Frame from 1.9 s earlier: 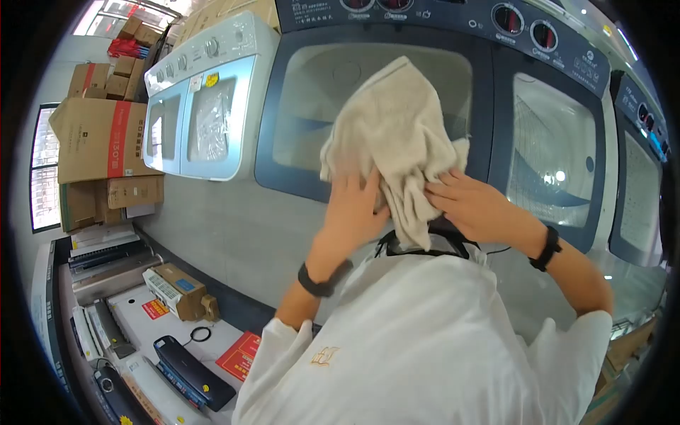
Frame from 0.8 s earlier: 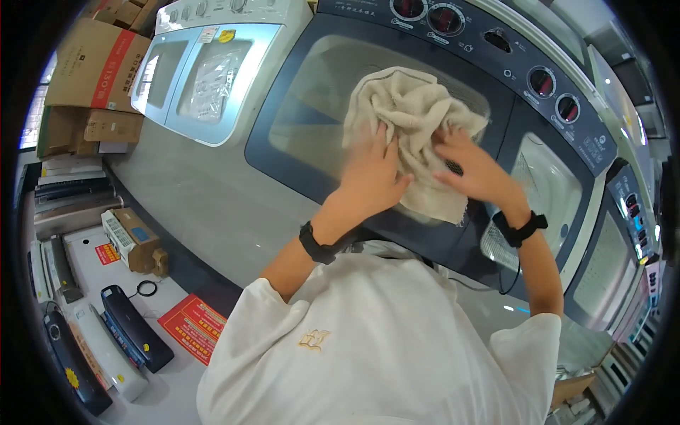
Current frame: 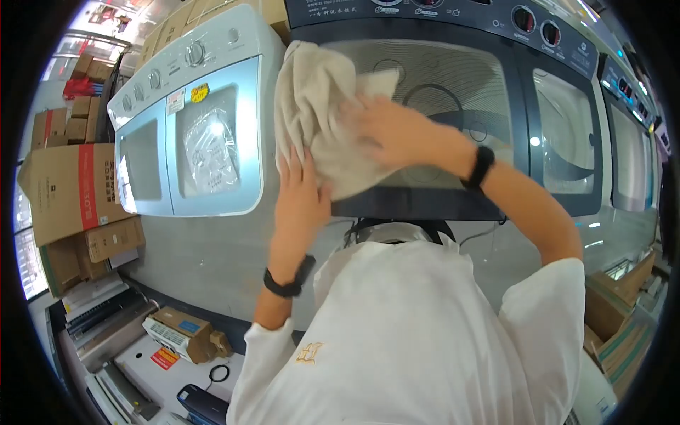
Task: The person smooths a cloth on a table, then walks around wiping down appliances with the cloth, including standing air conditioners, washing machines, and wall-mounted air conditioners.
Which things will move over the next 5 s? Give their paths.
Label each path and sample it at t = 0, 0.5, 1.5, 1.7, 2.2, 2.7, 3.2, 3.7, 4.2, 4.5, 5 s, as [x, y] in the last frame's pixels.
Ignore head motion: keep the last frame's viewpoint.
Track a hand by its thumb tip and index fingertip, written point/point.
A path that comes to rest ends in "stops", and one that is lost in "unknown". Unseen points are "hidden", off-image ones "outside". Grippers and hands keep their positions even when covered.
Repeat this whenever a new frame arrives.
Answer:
beige cloth: [327, 115] [367, 119] [470, 162] [537, 169] [578, 185] [533, 177] [419, 186] [235, 180] [209, 171] [186, 149] [176, 145]
left hand: [326, 184]/[306, 150] [354, 186]/[347, 146] [441, 227]/[457, 203] [490, 224]/[515, 207] [548, 218]/[569, 213] [514, 227]/[514, 200] [418, 216]/[389, 199] [244, 211]/[205, 201] [207, 207]/[195, 193] [179, 169]/[170, 153] [167, 178]/[161, 155]
right hand: [362, 150]/[349, 122] [404, 145]/[401, 116] [501, 215]/[498, 194] [555, 212]/[555, 195] [581, 222]/[586, 212] [536, 234]/[546, 217] [484, 230]/[472, 212] [308, 201]/[286, 187] [242, 141]/[232, 133] [206, 125]/[198, 119] [210, 171]/[197, 148]

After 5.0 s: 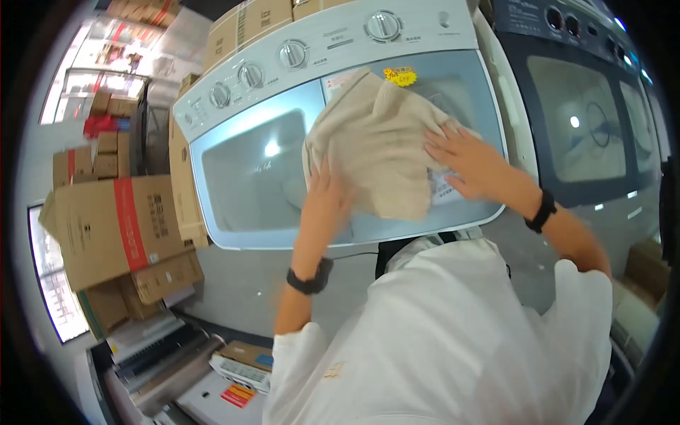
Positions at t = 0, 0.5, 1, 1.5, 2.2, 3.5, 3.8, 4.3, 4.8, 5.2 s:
beige cloth: [377, 143] [334, 178] [311, 193] [288, 197] [284, 218] [255, 217] [229, 211] [203, 183] [213, 196] [233, 203]
left hand: [352, 192]/[336, 159] [295, 194]/[289, 165] [299, 243]/[285, 215] [307, 245]/[296, 221] [288, 251]/[280, 237] [251, 233]/[240, 219] [228, 228]/[219, 212] [206, 205]/[202, 189] [208, 216]/[205, 201] [227, 231]/[221, 210]
right hand: [450, 177]/[430, 147] [396, 197]/[386, 166] [368, 228]/[361, 196] [323, 249]/[314, 225] [327, 246]/[315, 232] [294, 237]/[279, 220] [257, 242]/[241, 228] [208, 199]/[200, 189] [235, 214]/[218, 198] [266, 235]/[252, 215]

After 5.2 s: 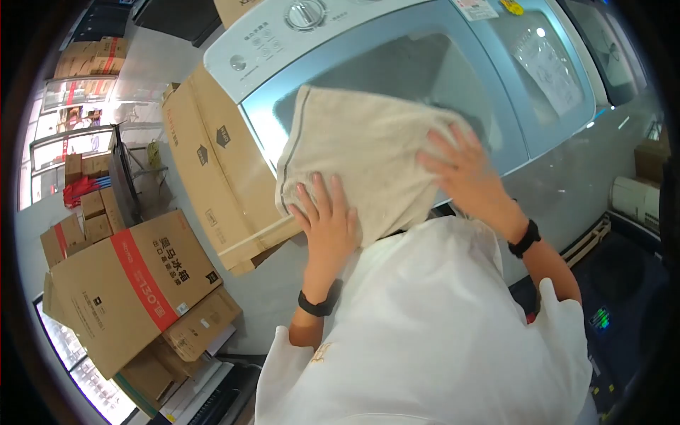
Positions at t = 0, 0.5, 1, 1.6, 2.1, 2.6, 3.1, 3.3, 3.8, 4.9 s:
beige cloth: [363, 157] [409, 144] [475, 141] [538, 112] [545, 112] [542, 110] [491, 121] [437, 156] [431, 147] [436, 148]
left hand: [350, 210]/[336, 180] [391, 199]/[391, 167] [465, 190]/[461, 160] [528, 155]/[526, 124] [533, 170]/[538, 136] [534, 161]/[534, 130] [495, 161]/[487, 139] [422, 187]/[401, 172] [410, 183]/[377, 170] [413, 182]/[389, 164]
right hand: [435, 185]/[416, 159] [486, 173]/[473, 149] [529, 160]/[520, 140] [574, 128]/[572, 109] [583, 141]/[578, 121] [574, 134]/[571, 113] [522, 150]/[516, 129] [484, 178]/[473, 162] [477, 130]/[464, 103] [497, 151]/[484, 124]

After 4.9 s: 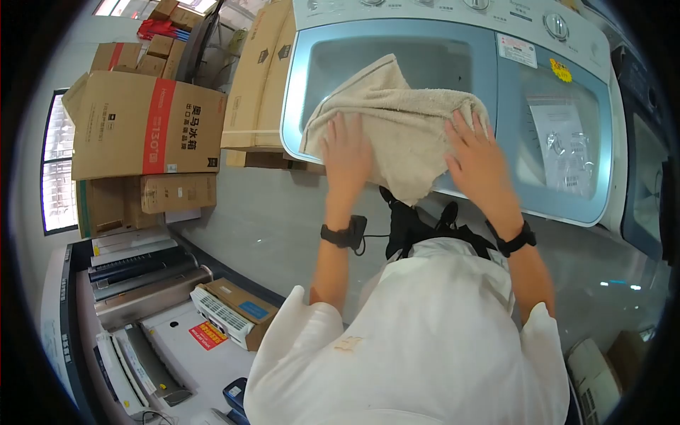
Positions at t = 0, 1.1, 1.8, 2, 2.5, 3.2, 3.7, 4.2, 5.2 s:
beige cloth: [395, 125] [309, 89] [305, 103] [307, 84] [302, 97] [317, 88] [307, 98] [318, 92] [443, 152]
left hand: [365, 143]/[356, 119] [292, 100]/[292, 93] [290, 114]/[289, 101] [294, 98]/[296, 86] [290, 115]/[291, 98] [293, 124]/[297, 104] [298, 115]/[304, 93] [295, 123]/[295, 96] [397, 160]/[420, 132]
right hand: [449, 162]/[448, 129] [316, 78]/[305, 65] [338, 113]/[323, 100] [331, 80]/[319, 67] [265, 91]/[281, 89] [153, 108]/[185, 83] [289, 103]/[297, 92] [345, 106]/[336, 94] [459, 195]/[461, 179]

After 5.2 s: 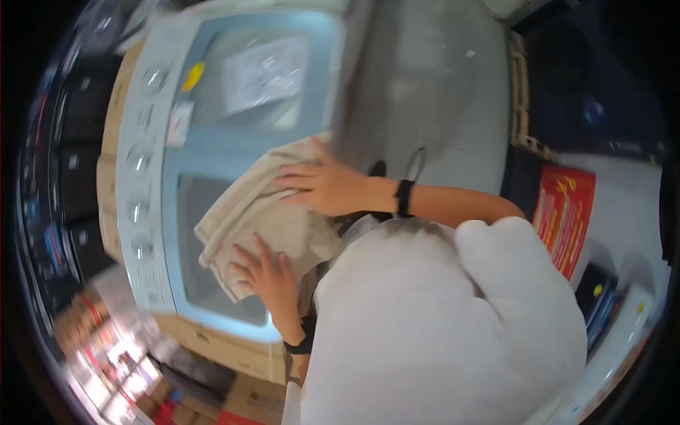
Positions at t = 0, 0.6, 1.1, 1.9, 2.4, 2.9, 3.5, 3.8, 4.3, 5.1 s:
beige cloth: [271, 218] [496, 108] [601, 203] [619, 294] [622, 294] [633, 323] [623, 346] [606, 353] [602, 360] [606, 364]
left hand: [283, 257]/[255, 236] [479, 145]/[489, 124] [575, 195]/[580, 194] [609, 302]/[616, 300] [614, 303]/[618, 306] [629, 318]/[633, 318] [619, 340]/[624, 340] [608, 340]/[612, 340] [606, 347]/[609, 349] [611, 356]/[614, 355]
right hand: [308, 205]/[292, 204] [499, 135]/[497, 116] [608, 213]/[617, 202] [597, 320]/[604, 316] [613, 299]/[614, 303] [626, 331]/[626, 336] [615, 354]/[617, 357] [598, 365]/[600, 367] [593, 370]/[595, 373] [593, 375]/[592, 381]

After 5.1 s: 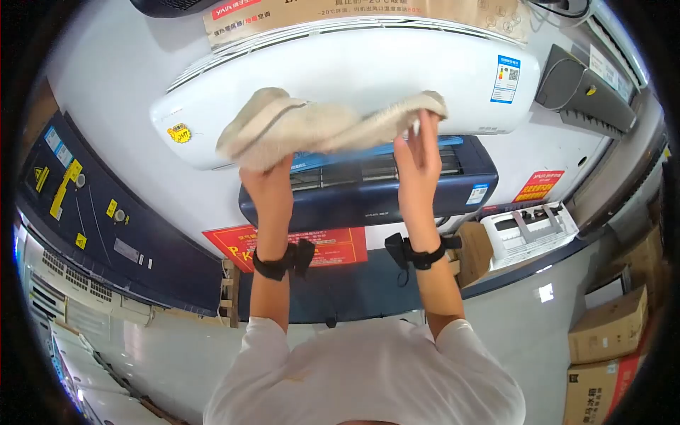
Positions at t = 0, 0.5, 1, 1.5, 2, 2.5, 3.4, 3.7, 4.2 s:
beige cloth: [324, 127] [320, 172] [343, 163] [334, 105] [296, 107] [305, 128] [471, 91] [491, 108] [454, 130]
left hand: [287, 144]/[277, 127] [312, 166]/[303, 142] [317, 163]/[309, 146] [338, 134]/[308, 100] [314, 111]/[287, 79] [301, 143]/[280, 118] [447, 96]/[441, 71] [473, 106]/[467, 77] [443, 130]/[433, 113]
right hand: [389, 141]/[411, 113] [362, 177]/[370, 147] [385, 136]/[392, 135] [258, 95]/[250, 91] [333, 157]/[329, 147] [348, 140]/[365, 119] [485, 86]/[505, 70] [504, 108]/[517, 96] [467, 137]/[480, 111]

